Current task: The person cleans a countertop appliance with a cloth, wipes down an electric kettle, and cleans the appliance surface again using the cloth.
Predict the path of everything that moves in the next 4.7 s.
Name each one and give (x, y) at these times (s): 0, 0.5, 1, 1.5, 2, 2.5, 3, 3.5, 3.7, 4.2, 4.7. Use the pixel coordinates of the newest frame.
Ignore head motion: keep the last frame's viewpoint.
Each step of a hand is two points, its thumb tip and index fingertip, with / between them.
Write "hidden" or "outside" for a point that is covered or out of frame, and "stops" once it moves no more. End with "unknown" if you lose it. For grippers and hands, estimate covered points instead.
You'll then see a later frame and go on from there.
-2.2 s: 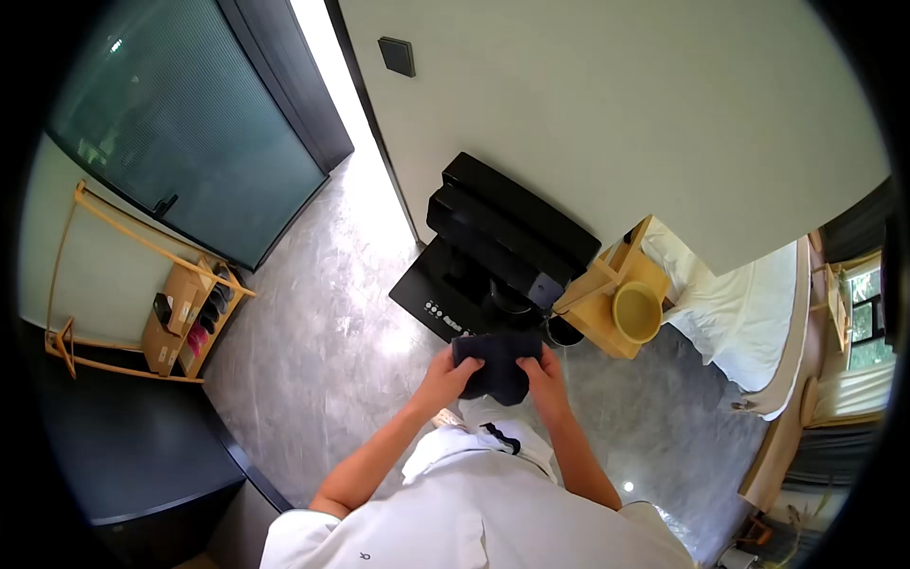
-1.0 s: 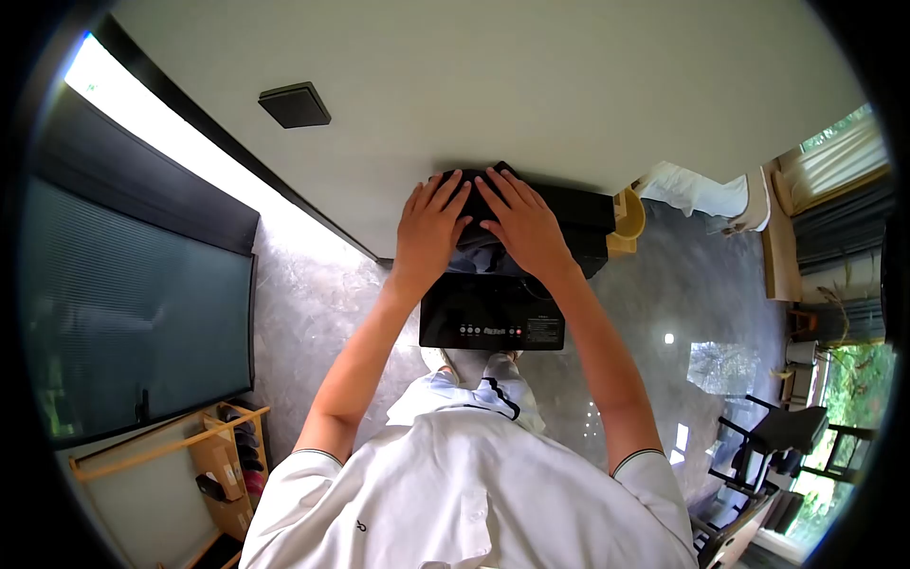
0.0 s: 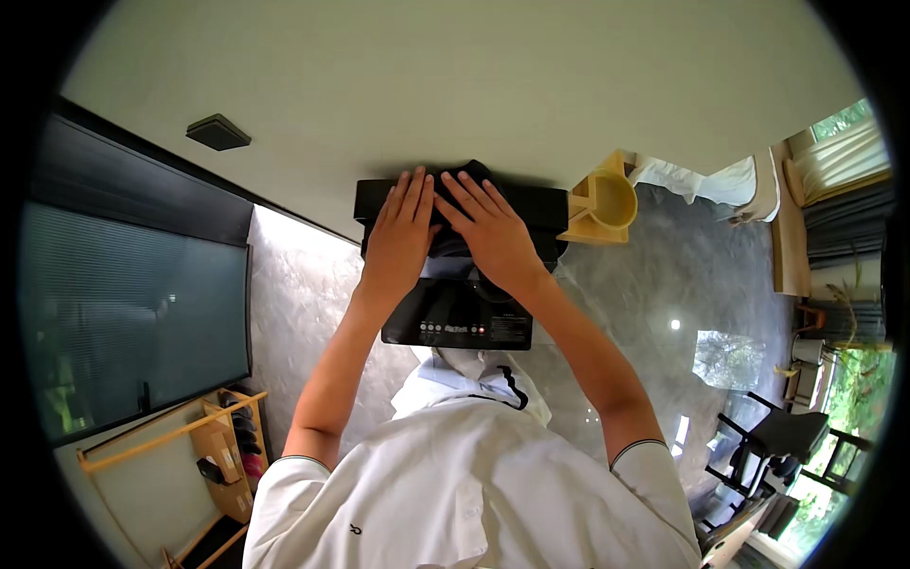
dark navy cloth: (452, 211) (529, 216) (534, 224) (416, 208) (376, 207) (394, 265) (514, 262) (521, 256) (435, 252) (380, 250) (468, 276)
left hand: (433, 226)/(430, 177) (510, 229)/(511, 181) (525, 232)/(533, 191) (398, 227)/(397, 187) (351, 231)/(348, 194) (380, 266)/(377, 235) (499, 275)/(513, 238) (498, 274)/(511, 241) (428, 274)/(434, 239) (360, 274)/(353, 246) (464, 299)/(460, 273)
right hand: (468, 224)/(436, 192) (541, 231)/(518, 199) (555, 234)/(531, 203) (429, 222)/(402, 197) (369, 228)/(350, 209) (400, 267)/(380, 249) (529, 276)/(514, 251) (530, 278)/(510, 251) (457, 276)/(435, 249) (373, 278)/(354, 259) (488, 296)/(467, 281)

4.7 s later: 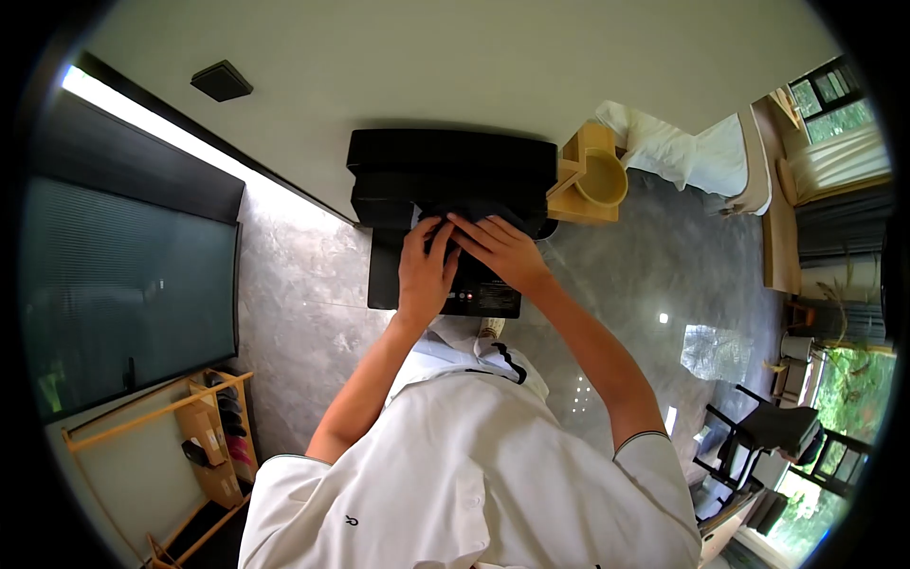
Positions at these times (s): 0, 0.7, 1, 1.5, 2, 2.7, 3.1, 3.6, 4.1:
dark navy cloth: (458, 228) (512, 232) (443, 228) (367, 213) (404, 210) (551, 221) (544, 207) (555, 214) (560, 175)
left hand: (453, 251)/(450, 222) (502, 261)/(497, 227) (442, 263)/(427, 227) (367, 248)/(348, 211) (397, 216)/(397, 183) (544, 227)/(563, 198) (552, 236)/(562, 218) (542, 222)/(557, 195) (547, 202)/(564, 169)
right hand: (478, 249)/(457, 232) (521, 253)/(501, 235) (458, 252)/(439, 235) (377, 239)/(360, 221) (424, 219)/(400, 197) (538, 232)/(550, 201) (523, 241)/(534, 213) (564, 218)/(564, 193) (563, 190)/(571, 157)

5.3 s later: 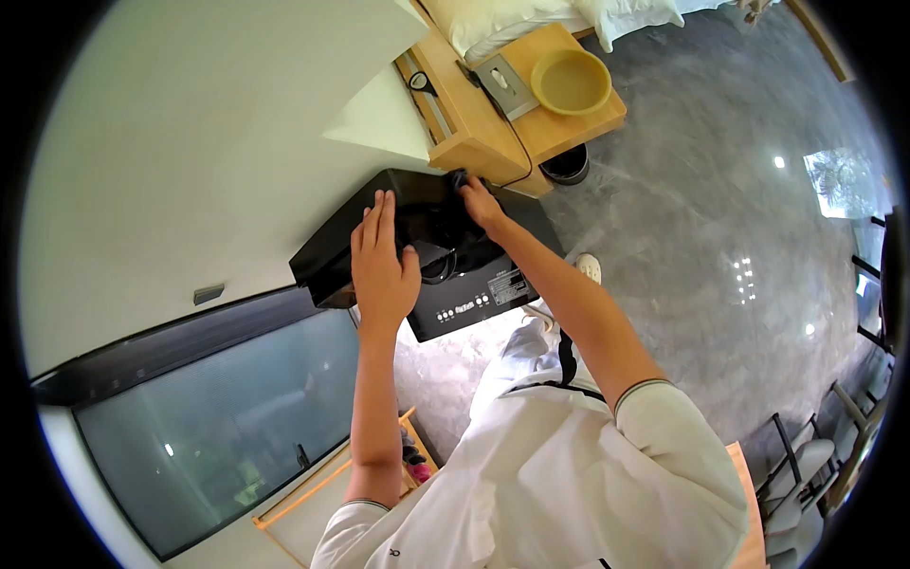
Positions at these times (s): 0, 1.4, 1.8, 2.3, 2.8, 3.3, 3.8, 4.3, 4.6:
dark navy cloth: (459, 185) (400, 189) (463, 185) (418, 185) (427, 210) (435, 222) (471, 206) (468, 243) (483, 239)
left hand: (403, 251)/(391, 195) (404, 261)/(388, 200) (403, 261)/(386, 196) (400, 260)/(387, 198) (395, 262)/(388, 198) (394, 263)/(388, 197) (404, 261)/(387, 197) (436, 274)/(386, 199) (436, 271)/(386, 200)
right hand: (463, 188)/(462, 177) (407, 211)/(397, 176) (466, 197)/(467, 181) (426, 208)/(419, 177) (441, 224)/(434, 201) (451, 236)/(443, 219) (481, 203)/(476, 187) (477, 259)/(453, 237) (495, 246)/(478, 220)

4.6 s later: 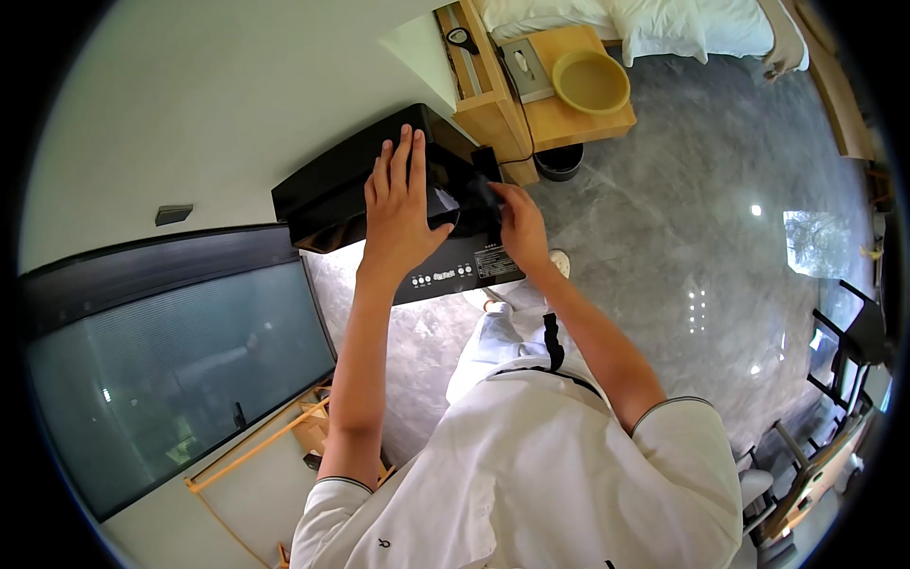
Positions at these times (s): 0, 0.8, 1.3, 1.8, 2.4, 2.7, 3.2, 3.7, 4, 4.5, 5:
dark navy cloth: (491, 203) (462, 191) (318, 237) (274, 219) (272, 212) (301, 205) (262, 208) (313, 199) (382, 181) (283, 200) (374, 196)
left hand: (445, 222)/(418, 132) (451, 220)/(399, 137) (311, 238)/(314, 230) (268, 223)/(251, 210) (274, 220)/(262, 202) (303, 220)/(293, 199) (268, 223)/(258, 194) (310, 207)/(306, 185) (379, 184)/(379, 169) (285, 214)/(276, 188) (376, 204)/(373, 188)
right hand: (501, 214)/(490, 182) (471, 193)/(472, 164) (316, 218)/(325, 202) (281, 206)/(277, 190) (308, 197)/(308, 172) (318, 207)/(311, 177) (321, 205)/(315, 176) (331, 204)/(316, 174) (332, 203)/(316, 175) (331, 205)/(318, 174) (321, 204)/(312, 173)

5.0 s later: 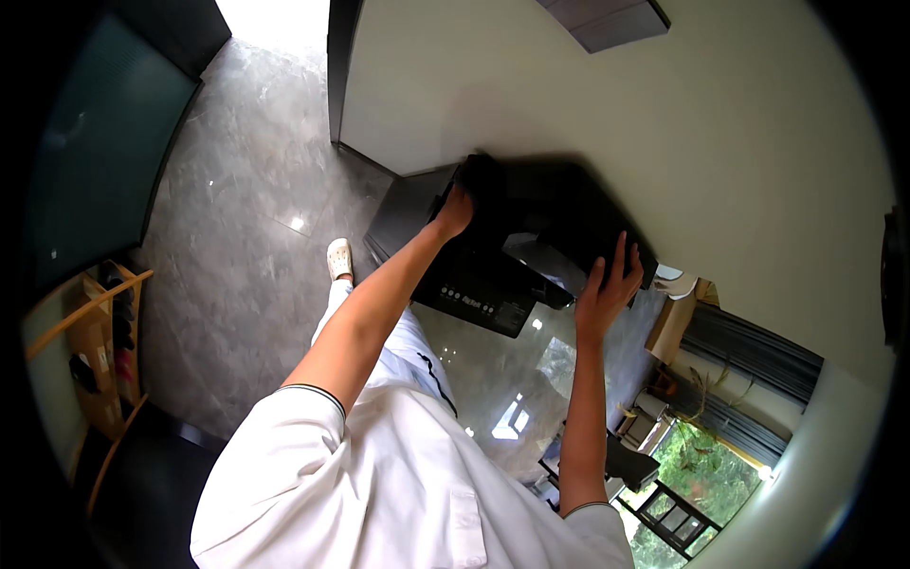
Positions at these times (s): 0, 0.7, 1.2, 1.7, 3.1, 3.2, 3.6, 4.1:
dark navy cloth: (476, 182) (425, 248) (443, 285) (442, 279) (459, 294) stops
left hand: (473, 192)/(479, 172) (412, 244)/(420, 230) (442, 297)/(446, 273) (433, 297)/(440, 269) (446, 300)/(469, 282) (452, 297)/(472, 278) stops
right hand: (602, 260)/(623, 236) (597, 268)/(626, 245) (475, 379)/(481, 360) (426, 311)/(436, 285) (483, 322)/(495, 306) (545, 319)/(553, 310) (585, 288)/(573, 271) (578, 289)/(569, 287)

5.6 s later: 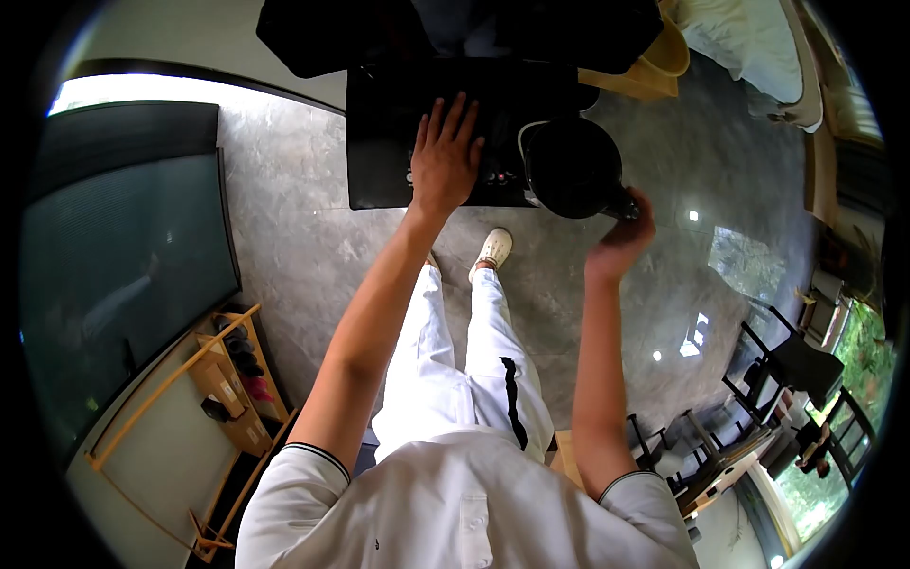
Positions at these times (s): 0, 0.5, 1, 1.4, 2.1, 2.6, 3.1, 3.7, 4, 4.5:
dark navy cloth: (449, 147) (379, 171) (364, 124) (388, 109) (430, 113) (408, 124) (383, 127) (411, 106) (429, 110) (429, 111)
left hand: (480, 138)/(474, 101) (386, 200)/(386, 162) (365, 132)/(376, 98) (413, 102)/(436, 84) (463, 114)/(457, 86) (419, 155)/(427, 134) (373, 140)/(371, 116) (463, 104)/(474, 84) (459, 127)/(484, 104) (475, 115)/(475, 90)
right hand: (640, 202)/(620, 197) (391, 201)/(388, 162) (370, 154)/(377, 104) (375, 146)/(417, 106) (452, 124)/(466, 96) (406, 121)/(428, 101) (381, 146)/(401, 115) (425, 176)/(451, 139) (437, 163)/(473, 126) (406, 169)/(438, 129)

